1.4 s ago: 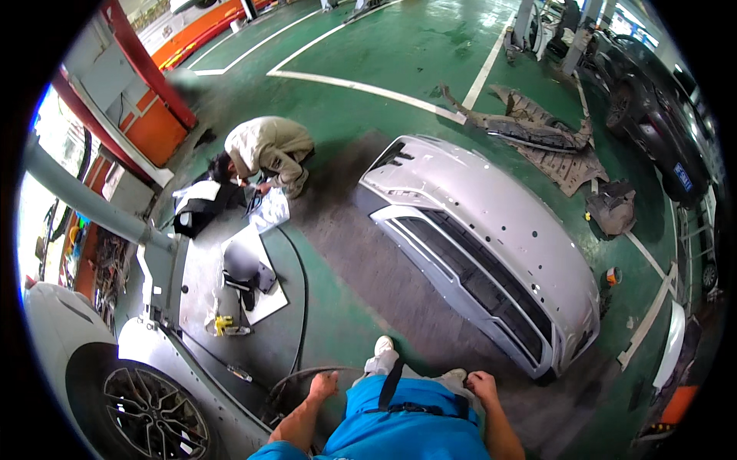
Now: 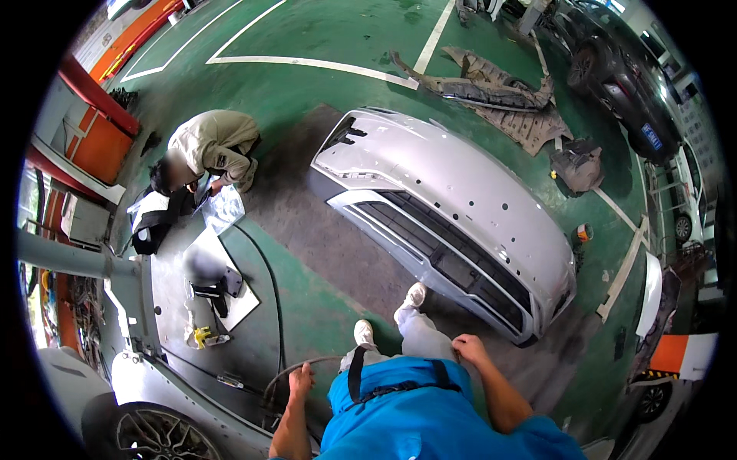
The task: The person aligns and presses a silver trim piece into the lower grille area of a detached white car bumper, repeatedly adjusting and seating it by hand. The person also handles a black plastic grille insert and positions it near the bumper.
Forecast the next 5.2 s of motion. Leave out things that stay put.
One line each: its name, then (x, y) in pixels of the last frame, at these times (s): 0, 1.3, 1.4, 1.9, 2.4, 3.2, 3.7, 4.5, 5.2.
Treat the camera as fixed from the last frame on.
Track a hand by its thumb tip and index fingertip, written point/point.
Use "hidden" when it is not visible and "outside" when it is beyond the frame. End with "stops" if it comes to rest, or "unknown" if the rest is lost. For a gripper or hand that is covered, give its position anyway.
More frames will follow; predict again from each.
left hand: (307, 365)/(313, 376) (334, 320)/(332, 324) (335, 310)/(332, 310) (331, 296)/(328, 298) (333, 275)/(332, 287) (350, 325)/(350, 330) (385, 288)/(381, 298) (418, 228)/(410, 241) (373, 266)/(368, 279)
right hand: (455, 343)/(455, 343) (485, 292)/(484, 297) (486, 292)/(485, 296) (476, 285)/(476, 290) (498, 268)/(497, 272) (528, 187)/(528, 194) (540, 199)/(543, 203) (534, 187)/(536, 186) (416, 140)/(408, 134)

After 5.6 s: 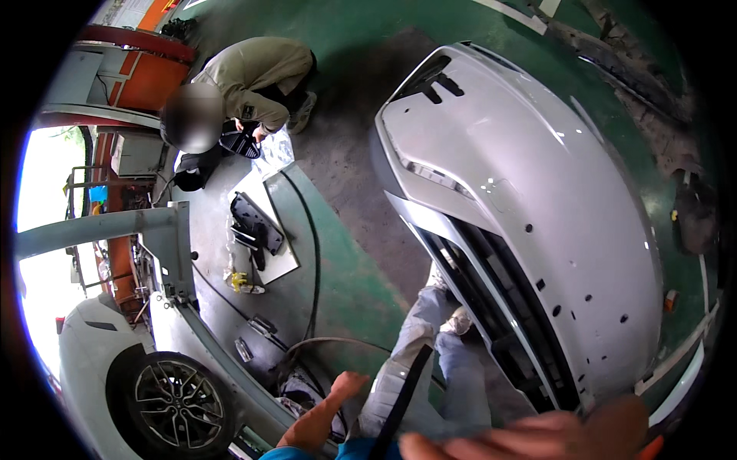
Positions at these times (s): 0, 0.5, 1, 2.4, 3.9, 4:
long curved black trim strip: hidden hidden hidden (259, 256) (243, 256) (244, 259)
left hand: (364, 385)/(360, 383) (343, 405)/(342, 410) (297, 374)/(303, 379) (257, 277)/(254, 278) (249, 274)/(251, 279) (249, 276)/(251, 281)
right hand: outside/(421, 442) (435, 392)/(447, 378) (361, 361)/(373, 350) (268, 305)/(269, 300) (262, 232)/(267, 235) (263, 233)/(267, 236)

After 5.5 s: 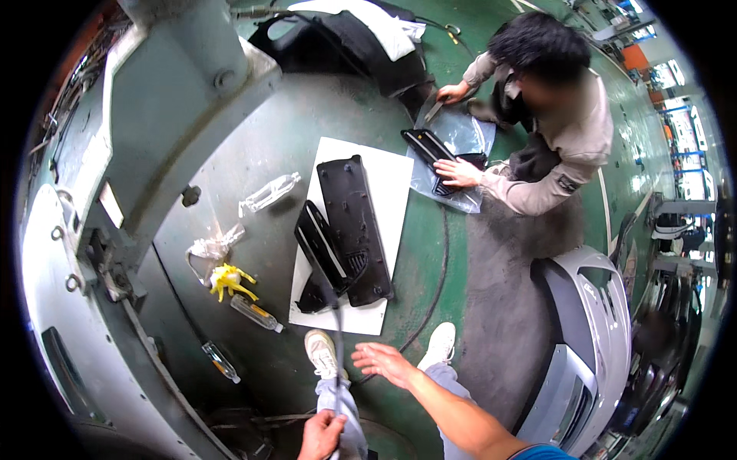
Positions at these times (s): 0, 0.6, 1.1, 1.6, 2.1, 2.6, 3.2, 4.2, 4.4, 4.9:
long curved black trim strip: (339, 339) (480, 340) (582, 366) (613, 361) (598, 351) (594, 342) (590, 337) (622, 311) (609, 327) (596, 335)
left hand: (341, 419)/(341, 424) (416, 448)/(403, 434) (524, 412)/(513, 405) (588, 371)/(577, 366) (600, 316)/(587, 319) (597, 309)/(585, 305) (586, 304)/(584, 305) (628, 320)/(629, 306) (614, 332)/(619, 323) (604, 339)/(606, 334)
right hand: (366, 348)/(357, 346) (462, 388)/(451, 382) (573, 391)/(570, 383) (608, 386)/(609, 379) (601, 371)/(601, 366) (595, 359)/(597, 355) (598, 349)/(599, 346) (615, 323)/(610, 322) (606, 324)/(602, 322) (592, 325)/(587, 325)

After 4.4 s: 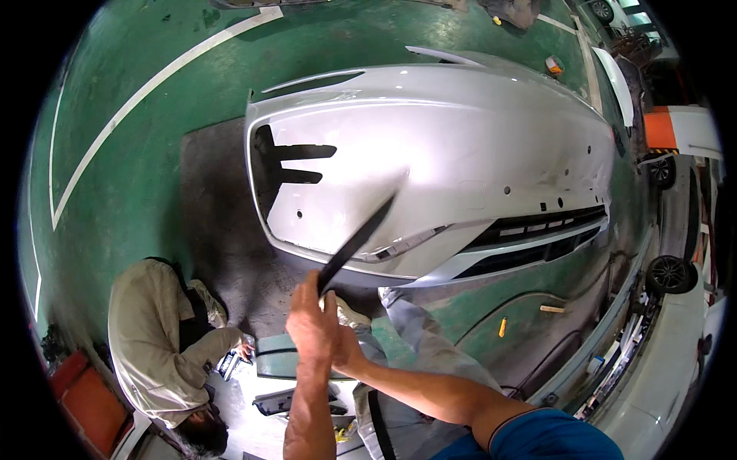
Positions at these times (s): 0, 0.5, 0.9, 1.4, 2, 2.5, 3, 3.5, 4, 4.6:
long curved black trim strip: (321, 287) (338, 294) (353, 299) (410, 314) (540, 353) (621, 363) (642, 360) (628, 330) (640, 287) (632, 241)
left hand: (327, 296)/(312, 272) (341, 301)/(336, 280) (309, 320)/(293, 302) (309, 374)/(320, 364) (414, 416)/(424, 396) (583, 405)/(566, 398) (593, 372)/(588, 364) (593, 342)/(587, 333) (613, 305)/(605, 299) (623, 246)/(614, 239)
right hand: (308, 345)/(309, 335) (316, 341)/(319, 331) (327, 333)/(328, 327) (419, 318)/(420, 305) (581, 333)/(580, 324) (638, 348)/(638, 341) (658, 367)/(661, 361) (647, 335)/(646, 328) (660, 286)/(657, 281) (641, 241)/(639, 241)

